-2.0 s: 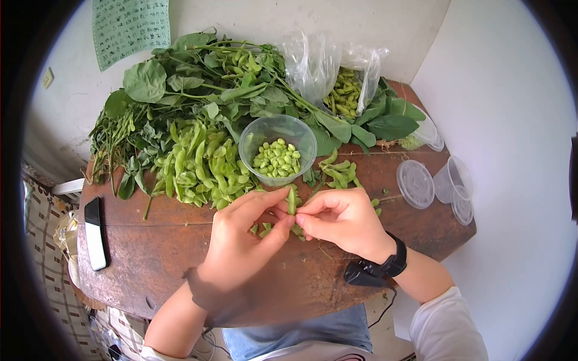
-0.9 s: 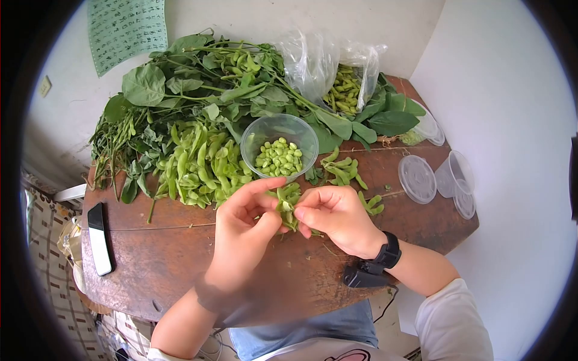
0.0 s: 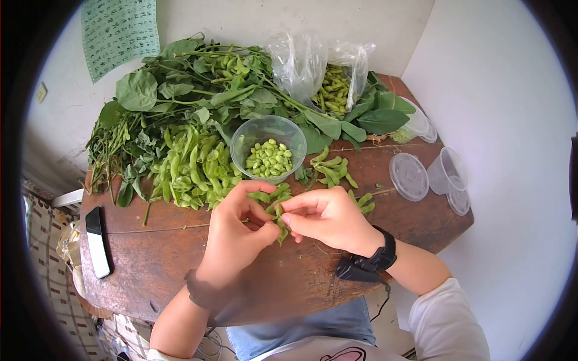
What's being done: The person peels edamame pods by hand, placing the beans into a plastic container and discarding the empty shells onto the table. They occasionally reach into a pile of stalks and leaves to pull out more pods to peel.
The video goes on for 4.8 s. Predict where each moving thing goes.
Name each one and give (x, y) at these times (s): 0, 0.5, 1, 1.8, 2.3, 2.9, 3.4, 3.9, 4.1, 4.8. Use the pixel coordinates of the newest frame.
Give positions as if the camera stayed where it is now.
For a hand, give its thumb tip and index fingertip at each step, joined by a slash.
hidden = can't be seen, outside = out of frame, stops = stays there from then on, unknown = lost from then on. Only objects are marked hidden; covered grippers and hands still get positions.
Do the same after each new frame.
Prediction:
green edamame pod: (281, 221) (281, 216) (282, 214) (268, 209) (260, 194) (243, 186) (251, 179) (262, 192) (270, 189) (269, 195)
left hand: (273, 227)/(269, 192) (273, 223)/(272, 190) (274, 219)/(271, 195) (254, 202)/(263, 190) (253, 201)/(256, 184) (253, 193)/(248, 172) (253, 195)/(244, 171) (266, 206)/(254, 171) (270, 209)/(260, 176) (276, 212)/(262, 173)
right hand: (287, 220)/(278, 212) (283, 212)/(280, 206) (290, 207)/(282, 197) (277, 202)/(276, 183) (276, 193)/(271, 186) (282, 150)/(279, 134) (272, 179)/(272, 170) (277, 190)/(274, 189) (286, 192)/(282, 176) (290, 189)/(291, 181)

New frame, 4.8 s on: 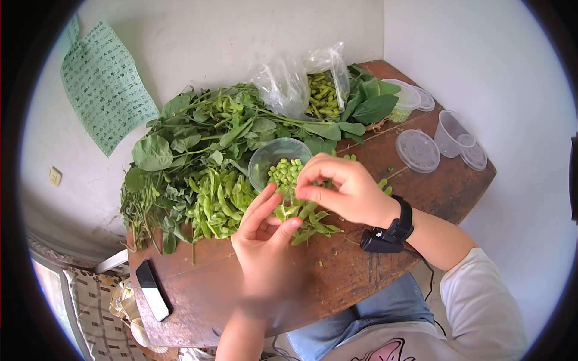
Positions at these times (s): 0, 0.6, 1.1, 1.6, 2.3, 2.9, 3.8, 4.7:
green edamame pod: hidden hidden hidden (353, 182) (300, 210) (307, 217) (308, 216) (303, 214)
left hand: (298, 219)/(278, 191) (300, 222)/(287, 198) (292, 222)/(293, 212) (272, 209)/(303, 233) (295, 218)/(293, 209) (301, 226)/(297, 218) stops
right hand: (304, 197)/(302, 190) (309, 166)/(298, 149) (346, 119)/(348, 142) (361, 189)/(363, 180) (319, 206)/(307, 203) (325, 214)/(313, 209) (322, 217)/(315, 210) (318, 219)/(310, 213)

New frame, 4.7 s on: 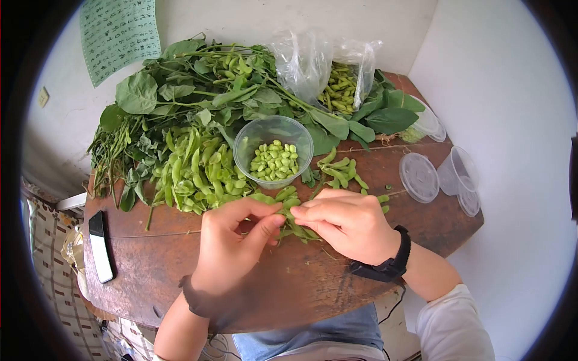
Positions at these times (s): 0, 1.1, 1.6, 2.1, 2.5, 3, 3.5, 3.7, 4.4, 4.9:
green edamame pod: (287, 212) (280, 217) (280, 219) (283, 218) (286, 213) (293, 224) (297, 225) (296, 221) (291, 217) (293, 217)
left hand: (278, 221)/(277, 212) (279, 225)/(278, 207) (278, 227)/(277, 216) (281, 229)/(286, 207) (287, 221)/(287, 196) (286, 223)/(286, 195) (280, 218)/(287, 191) (279, 215)/(288, 192) (291, 221)/(276, 186) (285, 219)/(271, 191)
right hand: (303, 223)/(297, 214) (299, 231)/(294, 215) (298, 229)/(293, 216) (298, 230)/(299, 222) (300, 225)/(299, 221) (301, 228)/(299, 228) (306, 214)/(291, 219) (303, 216)/(292, 223) (301, 214)/(293, 213) (302, 209)/(290, 208)

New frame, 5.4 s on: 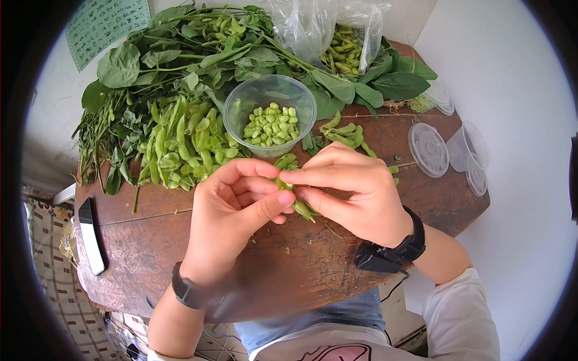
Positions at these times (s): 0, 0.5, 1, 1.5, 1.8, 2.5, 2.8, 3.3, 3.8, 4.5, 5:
green edamame pod: (296, 197) (294, 194) (284, 177) (275, 177) (276, 175) (289, 173) (273, 169) (274, 172) (275, 164) hidden hidden
shelled edamame bean: hidden hidden hidden hidden hidden hidden hidden (269, 171) (259, 161) hidden hidden
left hand: (287, 197)/(274, 173) (285, 198)/(283, 179) (280, 192)/(272, 152) (272, 196)/(241, 140) (269, 197)/(238, 141) (272, 187)/(246, 142) (254, 181)/(239, 158) (268, 188)/(266, 166) (258, 175)/(254, 151) (203, 155)/(254, 183) (189, 150)/(219, 195)
right hand: (307, 192)/(290, 175) (313, 173)/(309, 158) (293, 161)/(283, 142) (297, 180)/(295, 164) (288, 191)/(283, 169) (298, 146)/(286, 101) (291, 178)/(290, 166) (289, 183)/(288, 172) (295, 169)/(291, 160) (323, 110)/(315, 107) (382, 141)/(387, 136)

